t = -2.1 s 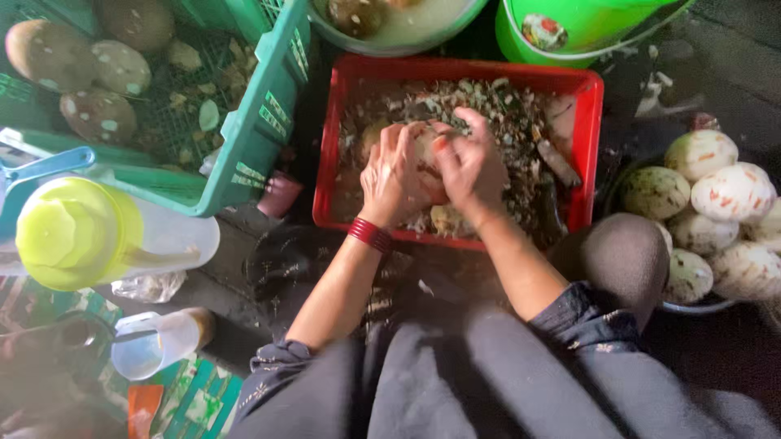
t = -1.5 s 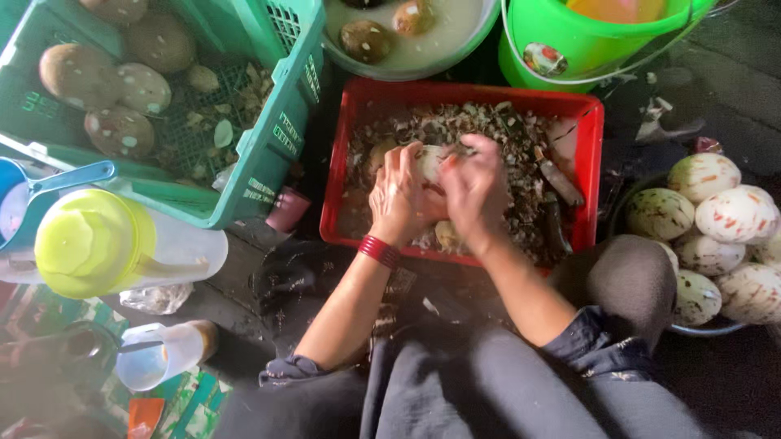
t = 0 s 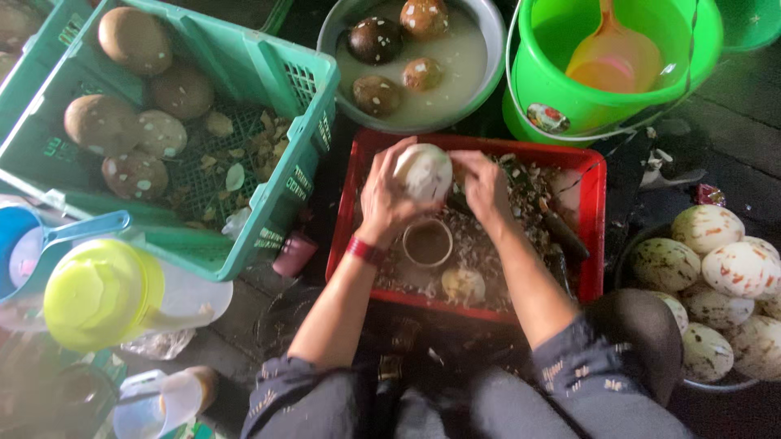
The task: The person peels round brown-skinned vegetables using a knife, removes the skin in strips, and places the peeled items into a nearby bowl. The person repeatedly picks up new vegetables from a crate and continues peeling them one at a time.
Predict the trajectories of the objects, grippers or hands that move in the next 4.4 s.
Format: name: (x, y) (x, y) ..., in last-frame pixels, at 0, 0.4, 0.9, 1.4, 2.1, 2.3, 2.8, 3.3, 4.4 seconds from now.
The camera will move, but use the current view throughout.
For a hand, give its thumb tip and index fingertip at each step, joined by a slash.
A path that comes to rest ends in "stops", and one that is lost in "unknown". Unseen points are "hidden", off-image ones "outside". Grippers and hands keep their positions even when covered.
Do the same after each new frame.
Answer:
large white peeled coconut with brown flecks: (423, 173) (432, 89) (420, 91) (415, 82) (478, 144) (484, 173) (590, 198) (763, 339) (731, 325)
left hand: (436, 208)/(412, 145) (432, 116)/(435, 69) (418, 121)/(434, 86) (438, 107)/(401, 64) (460, 141)/(430, 113) (452, 143)/(437, 117) (456, 172)/(449, 129) (326, 184)/(332, 169) (378, 212)/(374, 192)
right hand: (466, 169)/(452, 154) (435, 118)/(450, 111) (452, 102)/(452, 104) (457, 88)/(454, 84) (532, 135)/(485, 119) (543, 161)/(482, 147) (649, 182)/(587, 151) outside/(780, 317) (520, 205)/(516, 200)

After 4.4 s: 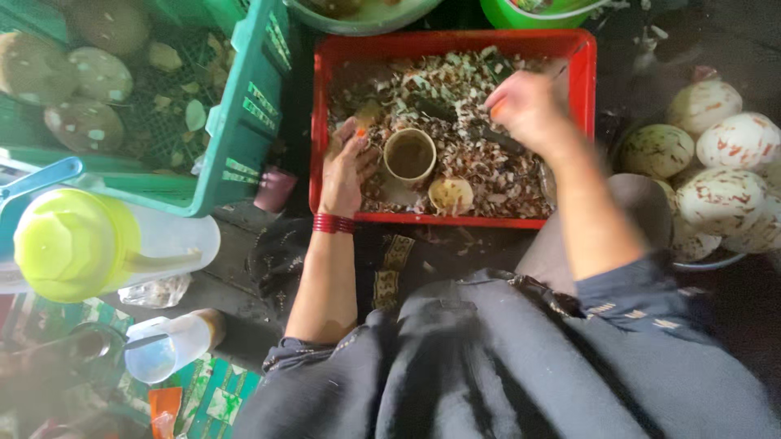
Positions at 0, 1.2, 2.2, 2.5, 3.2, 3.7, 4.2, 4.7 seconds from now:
small oval brown-skinned coconut: (338, 6) (333, 16) (407, 131) (417, 153) stops
peeling knife: hidden (498, 109) (464, 69) (453, 116) (395, 157) (425, 125) (437, 123) (421, 130)
left hand: (358, 139)/(351, 120) (365, 21)/outside (424, 163)/(393, 106) (441, 182)/(404, 129) (429, 163)/(404, 133) (429, 183)/(406, 133) (436, 187)/(409, 129) (429, 171)/(397, 127)
right hand: (506, 111)/(501, 106) (474, 129)/(480, 102) (465, 101)/(452, 95) (435, 118)/(427, 123) (411, 159)/(412, 146) (431, 137)/(425, 139) (434, 127)/(426, 128) (429, 139)/(438, 117)

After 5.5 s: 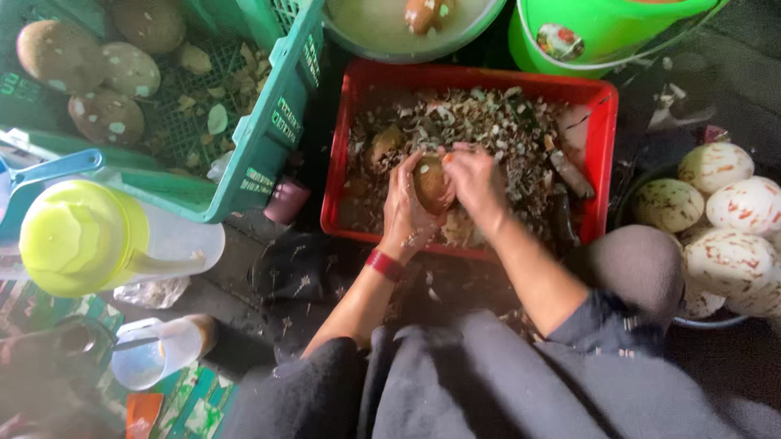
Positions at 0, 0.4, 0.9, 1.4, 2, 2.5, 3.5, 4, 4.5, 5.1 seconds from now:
peeling knife: (447, 154) (449, 147) (447, 146) (445, 145) (418, 164) (445, 149) (449, 152) (452, 148) (419, 171) (449, 148)
left hand: (443, 204)/(416, 153) (451, 213)/(424, 154) (454, 207)/(425, 147) (445, 209)/(427, 151) (449, 201)/(422, 150) (436, 213)/(425, 151) (453, 220)/(421, 149) (452, 219)/(420, 154) (455, 214)/(434, 153) (443, 217)/(418, 155)
right hand: (441, 158)/(436, 167) (455, 150)/(446, 149) (437, 170)/(440, 158) (440, 156)/(443, 140) (423, 184)/(419, 167) (448, 151)/(440, 153) (452, 147)/(443, 152) (442, 169)/(453, 153) (430, 184)/(432, 174) (437, 157)/(430, 164)

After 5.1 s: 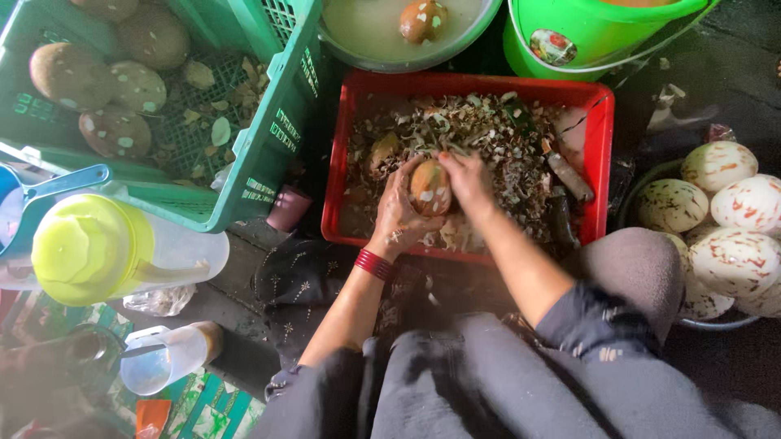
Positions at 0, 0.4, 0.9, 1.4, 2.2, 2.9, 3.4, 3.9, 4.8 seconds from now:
peeling knife: (449, 152) (444, 155) (449, 153) (395, 180) (448, 150) (413, 176) (400, 198) (437, 159) (445, 152)
left hand: (444, 221)/(418, 160) (440, 217)/(418, 162) (446, 219)/(420, 156) (450, 209)/(427, 153) (438, 215)/(424, 150) (444, 205)/(419, 155) (455, 217)/(417, 154) (452, 223)/(420, 156) (443, 223)/(420, 162)
right hand: (436, 162)/(431, 169) (434, 164)/(426, 165) (448, 157)/(437, 170) (411, 185)/(414, 170) (461, 146)/(450, 147) (426, 192)/(430, 182) (427, 206)/(423, 188) (441, 165)/(455, 143) (438, 159)/(427, 172)

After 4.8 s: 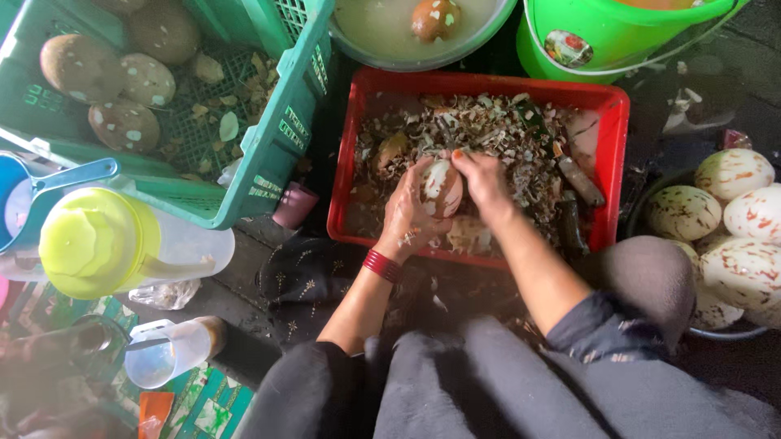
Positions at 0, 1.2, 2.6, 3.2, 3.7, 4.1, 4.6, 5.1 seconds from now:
peeling knife: (453, 152) (465, 137) (453, 147) (462, 142) (465, 142) (440, 158) (426, 157) (452, 148)
left hand: (450, 223)/(428, 161) (460, 220)/(432, 158) (458, 206)/(448, 154) (455, 213)/(422, 156) (451, 213)/(435, 157) (456, 203)/(431, 160) (455, 211)/(422, 156) (458, 215)/(437, 155)
right hand: (446, 159)/(434, 172) (464, 152)/(452, 152) (459, 160)/(464, 155) (470, 157)/(456, 153) (473, 150)/(460, 148) (436, 172)/(438, 162) (441, 172)/(440, 164) (457, 159)/(462, 159)

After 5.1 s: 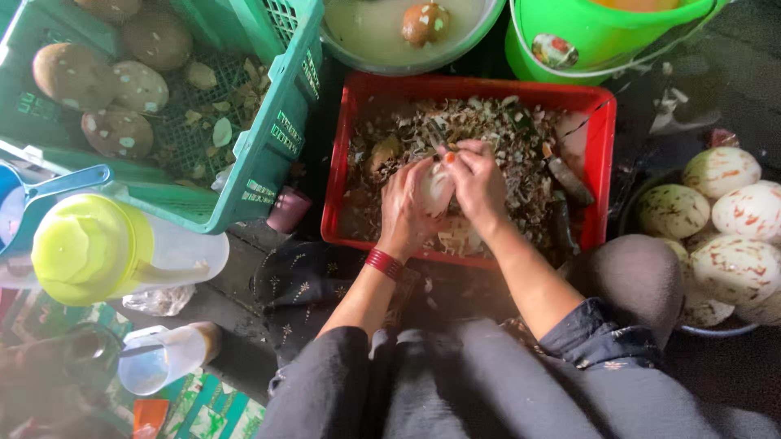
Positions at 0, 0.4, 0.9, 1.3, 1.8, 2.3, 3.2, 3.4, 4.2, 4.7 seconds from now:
small oval brown-skinned coconut: (436, 187) (436, 188) (430, 192) (433, 190) (430, 186) (432, 185) (420, 179) (396, 171) (409, 185) (404, 181)
peeling knife: (444, 151) (453, 150) (426, 165) (442, 157) (451, 143) (445, 150) (447, 148) (458, 133) (524, 139) (539, 124)
left hand: (451, 217)/(429, 158) (459, 217)/(424, 158) (457, 219)/(429, 160) (447, 216)/(428, 161) (446, 215)/(419, 162) (442, 205)/(420, 161) (444, 198)/(408, 155) (388, 176)/(390, 151) (368, 169)/(413, 163) (367, 165)/(414, 155)
right hand: (450, 161)/(455, 161) (460, 160)/(445, 162) (447, 169)/(447, 155) (454, 162)/(453, 168) (458, 165)/(443, 160) (447, 161)/(440, 158) (463, 158)/(450, 154) (466, 155)/(448, 154) (530, 150)/(519, 131) (538, 153)/(537, 139)

